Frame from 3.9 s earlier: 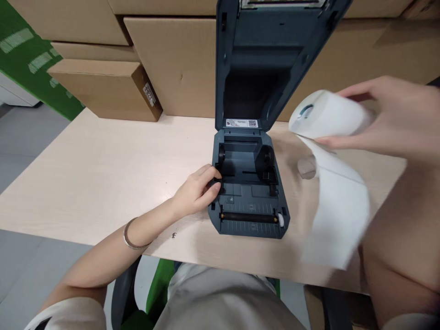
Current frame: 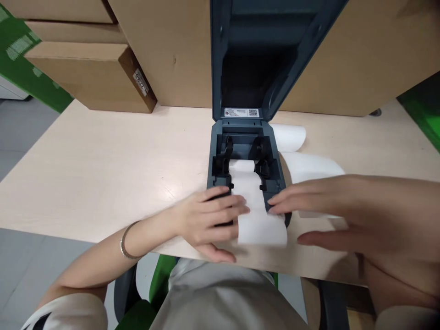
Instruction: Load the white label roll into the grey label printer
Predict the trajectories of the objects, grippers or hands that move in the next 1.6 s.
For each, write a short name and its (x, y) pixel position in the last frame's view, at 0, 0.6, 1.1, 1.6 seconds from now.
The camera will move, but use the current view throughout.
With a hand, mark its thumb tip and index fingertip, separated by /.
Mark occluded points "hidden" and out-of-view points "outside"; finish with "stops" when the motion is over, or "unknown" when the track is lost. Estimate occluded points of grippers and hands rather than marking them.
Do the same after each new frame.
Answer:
grey label printer with hinged lid: (246, 128) (246, 128) (249, 122) (255, 170)
left hand: (236, 256)/(237, 225) (241, 242)/(241, 246) (237, 252)/(233, 245) (241, 224)/(250, 212)
right hand: (293, 230)/(271, 215) (292, 102)/(306, 65) (344, 58)/(282, 64) (277, 187)/(256, 117)

